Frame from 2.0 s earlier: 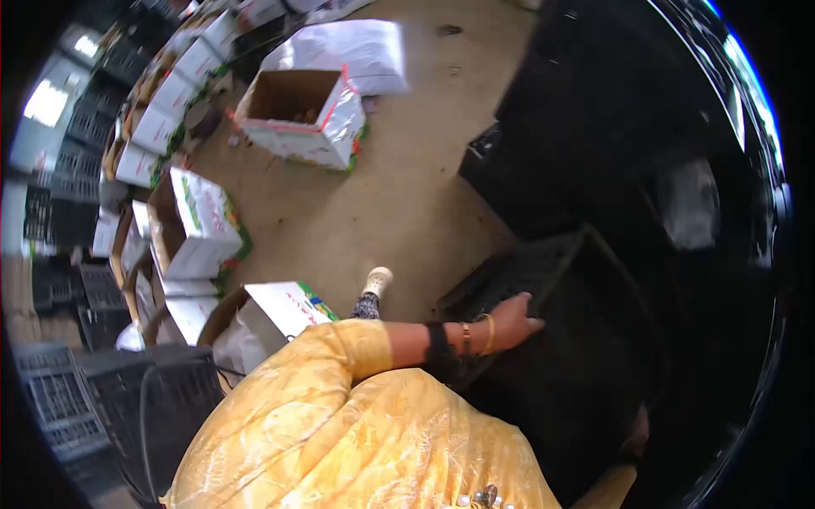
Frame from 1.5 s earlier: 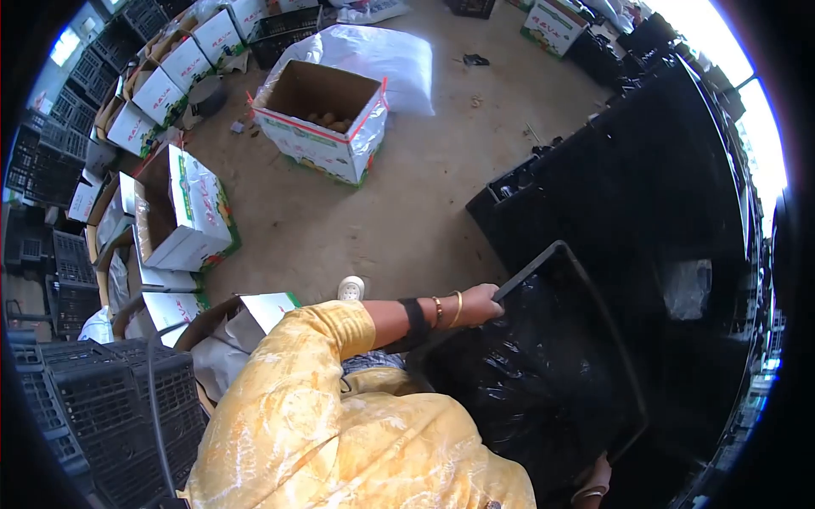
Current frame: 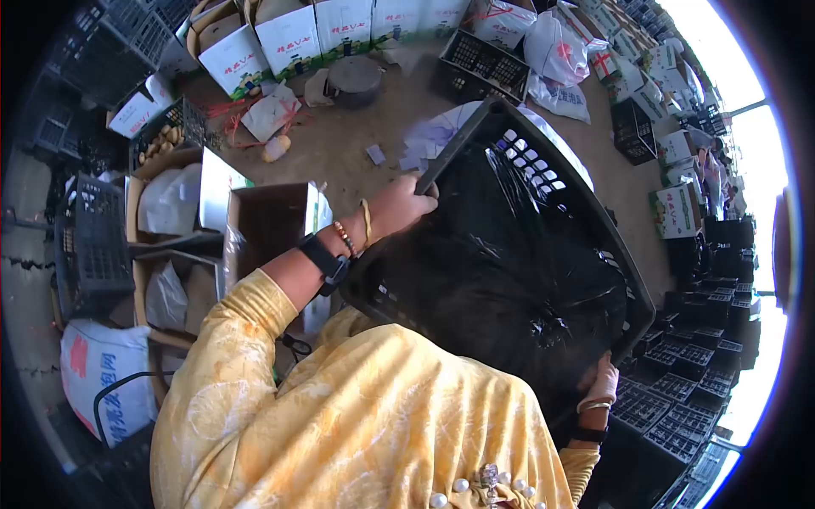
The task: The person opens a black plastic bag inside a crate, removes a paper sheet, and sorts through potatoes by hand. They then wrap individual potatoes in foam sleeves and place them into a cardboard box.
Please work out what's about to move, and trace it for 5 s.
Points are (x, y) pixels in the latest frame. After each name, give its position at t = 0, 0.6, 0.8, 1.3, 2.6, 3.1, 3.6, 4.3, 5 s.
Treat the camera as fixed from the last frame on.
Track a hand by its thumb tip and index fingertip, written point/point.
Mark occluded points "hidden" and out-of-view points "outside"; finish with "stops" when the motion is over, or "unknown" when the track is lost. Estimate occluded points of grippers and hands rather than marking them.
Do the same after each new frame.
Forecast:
black plastic crate: (503, 255) (511, 155) (517, 140) (489, 125) (424, 172) (420, 167) (416, 162) (421, 177) (422, 175)
black plastic bag: (509, 274) (512, 171) (513, 141) (503, 114) (428, 171) (426, 170) (424, 170) (426, 176) (424, 189)
left hand: (437, 204)/(434, 199) (460, 81)/(460, 78) (481, 45)/(482, 45) (510, 37)/(510, 32) (443, 118)/(447, 119) unknown
right hand: (609, 347)/(600, 366) (603, 252)/(595, 269) (589, 237)/(581, 244) (525, 190)/(504, 194) (429, 225)/(415, 220) unknown

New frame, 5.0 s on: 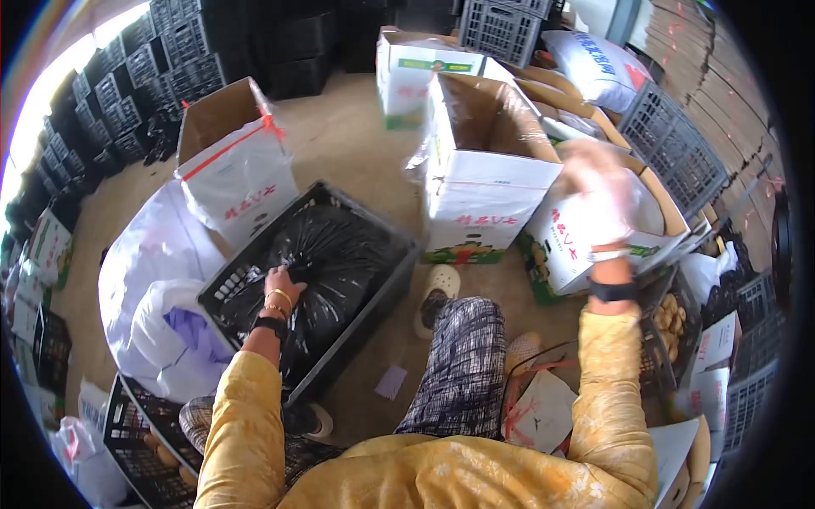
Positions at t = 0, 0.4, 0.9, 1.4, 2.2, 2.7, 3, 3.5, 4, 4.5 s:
black plastic bag: (316, 270) (300, 293) (273, 306) (314, 310) (299, 292) (320, 297) (332, 300) (320, 262) (346, 305) (325, 308)
left hand: (299, 282)/(283, 264) (288, 323)/(283, 320) (188, 338)/(184, 333) (156, 348)/(153, 343) (182, 224)/(182, 222) (236, 211)/(230, 214) (250, 225)/(243, 231) (282, 202)/(284, 199) (282, 216)/(283, 217) (302, 256)/(299, 248)
right hand: (574, 163)/(568, 155) (321, 322)/(320, 307) (318, 359)/(331, 343) (476, 264)/(485, 260) (381, 181)/(381, 178) (387, 191)/(391, 194) (394, 199)/(396, 198) (356, 172)/(349, 163) (388, 224)/(391, 224) (403, 251)/(409, 252)

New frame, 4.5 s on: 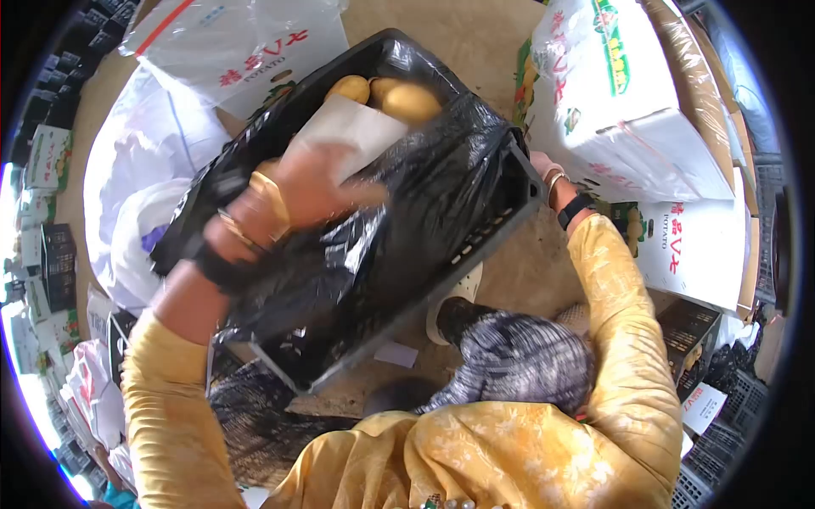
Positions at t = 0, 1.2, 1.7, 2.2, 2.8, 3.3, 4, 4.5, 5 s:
black plastic bag: (369, 210) (322, 236) (357, 204) (346, 210) (350, 217) stops
beige paper sheet: (344, 137) (344, 137) (344, 137) (344, 137) (344, 137) (344, 137) (327, 4) (700, 98) (749, 265)
left hand: (357, 187)/(351, 164) (205, 359)/(208, 350) (294, 328)/(293, 324) (184, 384)/(182, 348) (317, 386)/(320, 377) (168, 304)/(168, 297) (232, 392)/(222, 373) (512, 457)/(557, 455) (412, 360)/(406, 319)
right hand: (504, 167)/(508, 168) (526, 271)/(524, 264) (514, 284)/(500, 276) (505, 282)/(503, 258) (482, 264)/(473, 246) (581, 240)/(581, 224) (484, 418)/(456, 354) unknown

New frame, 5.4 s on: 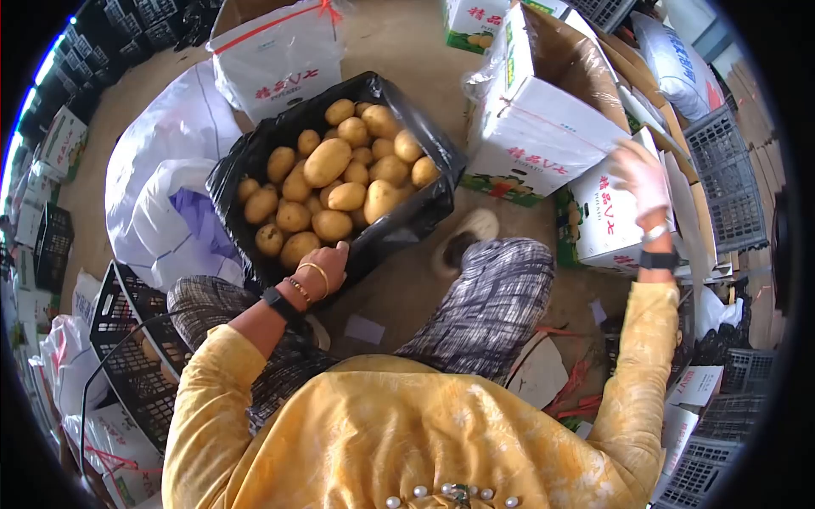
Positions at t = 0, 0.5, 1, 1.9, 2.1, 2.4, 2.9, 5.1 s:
left hand: (344, 275)/(337, 255) (341, 274)/(337, 258) (348, 262)/(345, 253) (350, 264)/(345, 256) (353, 269)/(340, 257) (294, 269)/(288, 266) (142, 243)/(151, 235) unknown
right hand: (617, 157)/(611, 153) (507, 86)/(528, 62) (524, 75)/(541, 77) (500, 107)/(509, 83) (384, 177)/(385, 163) (368, 183)/(374, 168) (335, 196)/(329, 180) unknown

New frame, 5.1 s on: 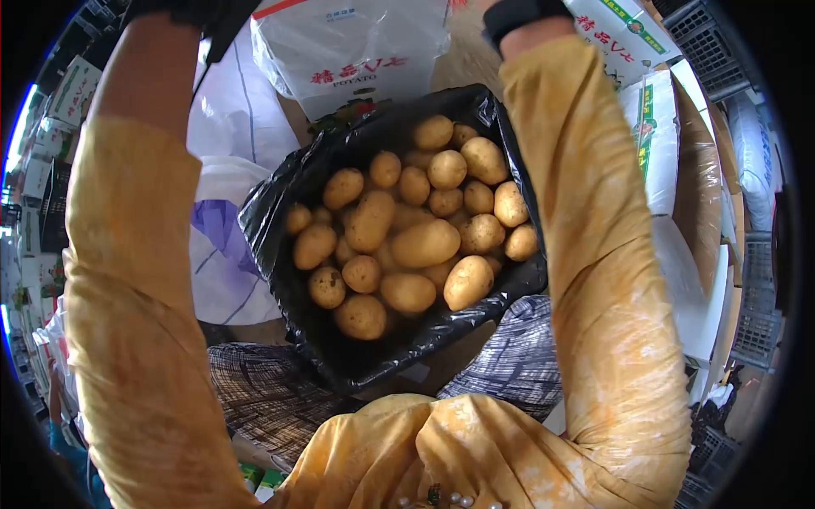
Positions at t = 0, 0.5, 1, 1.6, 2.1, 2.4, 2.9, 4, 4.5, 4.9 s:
round yellow potato: (447, 169) (440, 170) (471, 197) outside hidden hidden hidden hidden hidden hidden
small oval potato: (385, 169) (380, 175) (399, 180) outside hidden hidden hidden hidden hidden hidden
oval yellow potato: (433, 131) (433, 131) (433, 131) (433, 131) (433, 131) (433, 131) (433, 131) (436, 131) (429, 140) (417, 96)
handful of yellow potatoes: hidden hidden hidden hidden hidden hidden hidden (428, 185) (423, 185) (322, 3)

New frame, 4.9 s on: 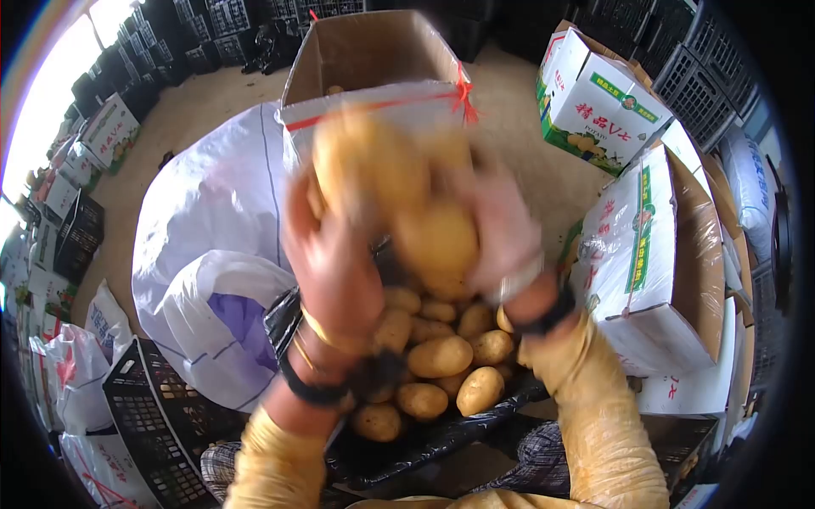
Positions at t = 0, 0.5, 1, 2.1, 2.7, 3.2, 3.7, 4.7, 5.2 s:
plump yellow potato: hidden hidden hidden (402, 325) (440, 356) (417, 354) hidden hidden hidden
medium yellow potato: hidden hidden hidden hidden (365, 365) (361, 336) hidden hidden hidden
large pale potato: (480, 391) (480, 391) (480, 391) (480, 391) (480, 391) (480, 391) (480, 391) (405, 383) (472, 413)
left hand: (367, 197)/(343, 142) (370, 303)/(376, 298) (456, 361)/(452, 325) (364, 383)/(353, 370) (373, 377)/(364, 362) (376, 356)/(363, 321) (313, 196)/(312, 165) (334, 343)/(335, 341) (379, 347)/(376, 320)
right hand: (429, 161)/(433, 122) (496, 257)/(494, 248) (502, 318)/(495, 312) (399, 353)/(401, 331) (436, 337)/(425, 336) (422, 321)/(410, 318) (339, 195)/(347, 177) (404, 357)/(399, 364) (487, 409)/(459, 387)

